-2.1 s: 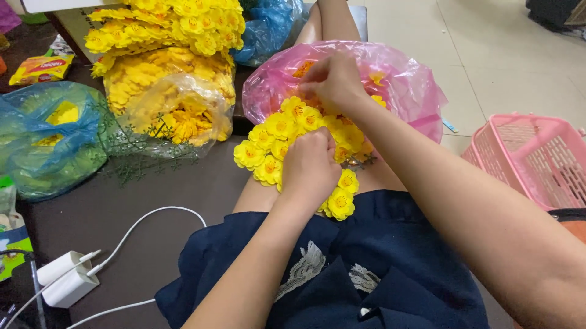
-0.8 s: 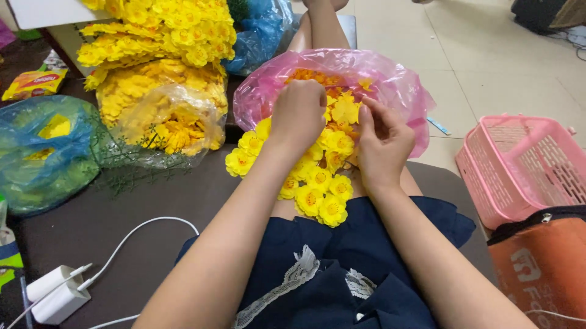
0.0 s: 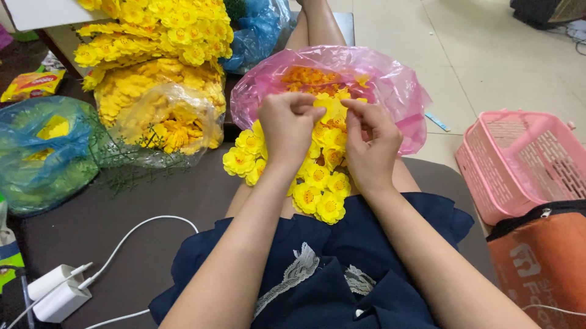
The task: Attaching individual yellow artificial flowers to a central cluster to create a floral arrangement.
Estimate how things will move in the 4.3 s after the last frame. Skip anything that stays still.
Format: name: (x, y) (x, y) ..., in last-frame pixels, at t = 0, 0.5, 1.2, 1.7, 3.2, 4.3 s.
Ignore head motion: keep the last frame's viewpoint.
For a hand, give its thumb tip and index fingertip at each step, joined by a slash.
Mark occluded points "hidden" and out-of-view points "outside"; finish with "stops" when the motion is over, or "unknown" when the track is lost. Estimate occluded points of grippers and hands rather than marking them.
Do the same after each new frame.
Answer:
single yellow fabric flower: (328, 106) (329, 107) (338, 108) (338, 106) (342, 110) (349, 107)
left hand: (328, 107)/(317, 98) (333, 111)/(308, 86) (327, 110)/(316, 90) (341, 115)/(316, 99) (329, 104)/(335, 105) (353, 108)/(344, 112)
right hand: (349, 110)/(343, 97) (337, 113)/(337, 102) (345, 108)/(341, 109) (345, 109)/(341, 110) (355, 107)/(350, 109) (361, 107)/(355, 108)

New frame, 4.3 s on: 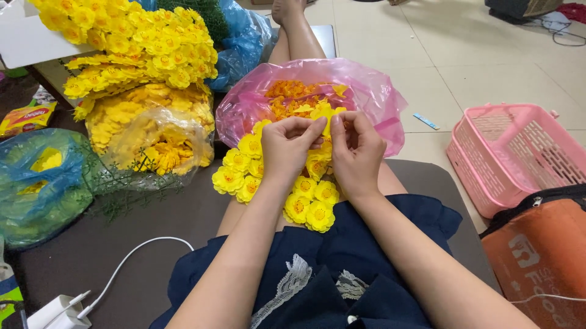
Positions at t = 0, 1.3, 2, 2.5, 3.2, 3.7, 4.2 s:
single yellow fabric flower: (326, 118) (317, 119) (319, 120) (301, 139) (308, 140) (316, 126) (325, 120)
left hand: (329, 118)/(322, 122) (321, 126)/(318, 126) (320, 116)/(310, 120) (306, 130)/(297, 134) (311, 135)/(302, 141) (313, 132)/(306, 139) (286, 110)/(276, 120)
right hand: (337, 116)/(332, 118) (331, 119)/(328, 122) (332, 119)/(333, 109) (294, 148)/(295, 134) (304, 144)/(300, 136) (319, 135)/(313, 129) (337, 128)/(331, 125)

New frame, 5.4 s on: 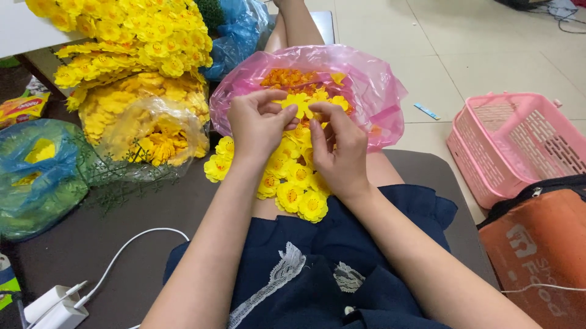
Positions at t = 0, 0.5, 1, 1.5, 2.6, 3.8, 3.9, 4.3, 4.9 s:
single yellow fabric flower: (318, 111) (306, 119) (309, 117) (308, 118) (344, 112) (310, 118) (310, 118) (313, 115) (312, 110)
yellow fabric petal layer: (296, 104) (300, 112) (303, 113) (302, 115) hidden hidden hidden hidden hidden
left hand: (295, 105)/(283, 91) (297, 112)/(302, 104) (299, 113)/(307, 107) (298, 117)/(307, 109) (290, 111)/(293, 95) (306, 105)/(307, 95) (304, 104)/(306, 97) (303, 110)/(312, 103) (296, 108)/(298, 102)
right hand: (315, 119)/(308, 107) (305, 127)/(303, 122) (310, 123)/(310, 119) (304, 126)/(307, 122) (334, 106)/(334, 97) (302, 125)/(309, 121) (304, 124)/(309, 120) (309, 122)/(316, 119) (320, 107)/(314, 104)

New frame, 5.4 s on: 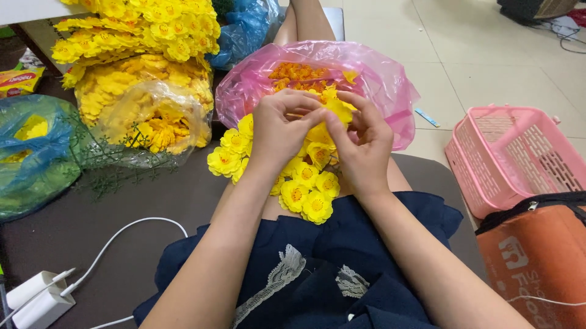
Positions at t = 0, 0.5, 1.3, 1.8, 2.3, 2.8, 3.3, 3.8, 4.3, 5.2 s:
single yellow fabric flower: (337, 110) (373, 108) (362, 108) (347, 104) (347, 106) (343, 109) (350, 110) (364, 110) (371, 92) (351, 111)
yellow fabric petal layer: hidden (344, 107) (331, 73) (327, 99) (328, 98) (326, 99) (330, 101) (345, 111) (292, 96) (332, 110)
left hand: (325, 111)/(326, 104) (308, 108)/(313, 106) (328, 65)/(331, 66) (326, 97)/(321, 90) (339, 94)/(316, 95) (334, 91)/(323, 97) (334, 104)/(323, 100) (339, 117)/(335, 109) (271, 102)/(267, 89) (321, 120)/(314, 92)
right hand: (330, 111)/(336, 93) (376, 103)/(373, 96) (351, 107)/(358, 96) (329, 117)/(353, 87) (324, 118)/(349, 88) (329, 117)/(345, 92) (336, 117)/(353, 93) (351, 110)/(369, 95) (346, 92)/(377, 78) (325, 117)/(354, 96)

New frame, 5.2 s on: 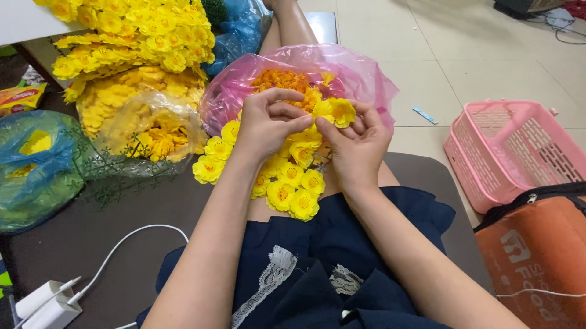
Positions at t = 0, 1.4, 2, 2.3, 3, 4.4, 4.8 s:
single yellow fabric flower: (341, 111) (337, 114) (360, 112) (342, 87) (329, 115) (337, 118) (309, 119)
yellow fabric petal layer: (321, 111) (314, 128) (319, 130) (315, 128) (314, 117) (310, 114) (297, 109)
left hand: (313, 122)/(304, 95) (318, 135)/(308, 114) (312, 135)/(310, 114) (310, 135)/(308, 118) (308, 120)/(310, 122) (310, 108)/(304, 107) (296, 104)/(298, 102)
right hand: (315, 118)/(343, 97) (318, 125)/(340, 101) (339, 114)/(362, 98) (324, 89)/(343, 75) (309, 126)/(329, 102) (318, 119)/(333, 105) (300, 123)/(304, 109)

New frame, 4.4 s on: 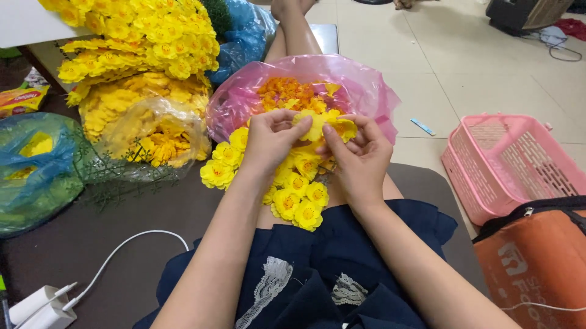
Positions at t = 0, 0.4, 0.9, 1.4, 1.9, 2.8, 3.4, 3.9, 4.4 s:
single yellow fabric flower: (341, 128) (314, 128) (307, 132) (319, 130) (321, 130) (362, 126) (338, 144) (333, 148) (333, 149)
yellow fabric petal layer: (314, 123) (302, 118) hidden hidden hidden hidden hidden hidden hidden
left hand: (315, 117)/(309, 116) (300, 113)/(302, 111) (308, 116)/(310, 108) (313, 119)/(318, 112) (318, 115)/(325, 120) (332, 160)/(333, 158) (323, 151)/(331, 146) (317, 149)/(331, 141) (319, 147)/(331, 140)
right hand: (323, 129)/(337, 115) (305, 132)/(309, 119) (297, 139)/(311, 115) (311, 139)/(316, 122) (312, 137)/(327, 117) (350, 123)/(361, 115) (336, 148)/(342, 137) (332, 149)/(339, 145) (334, 151)/(339, 148)

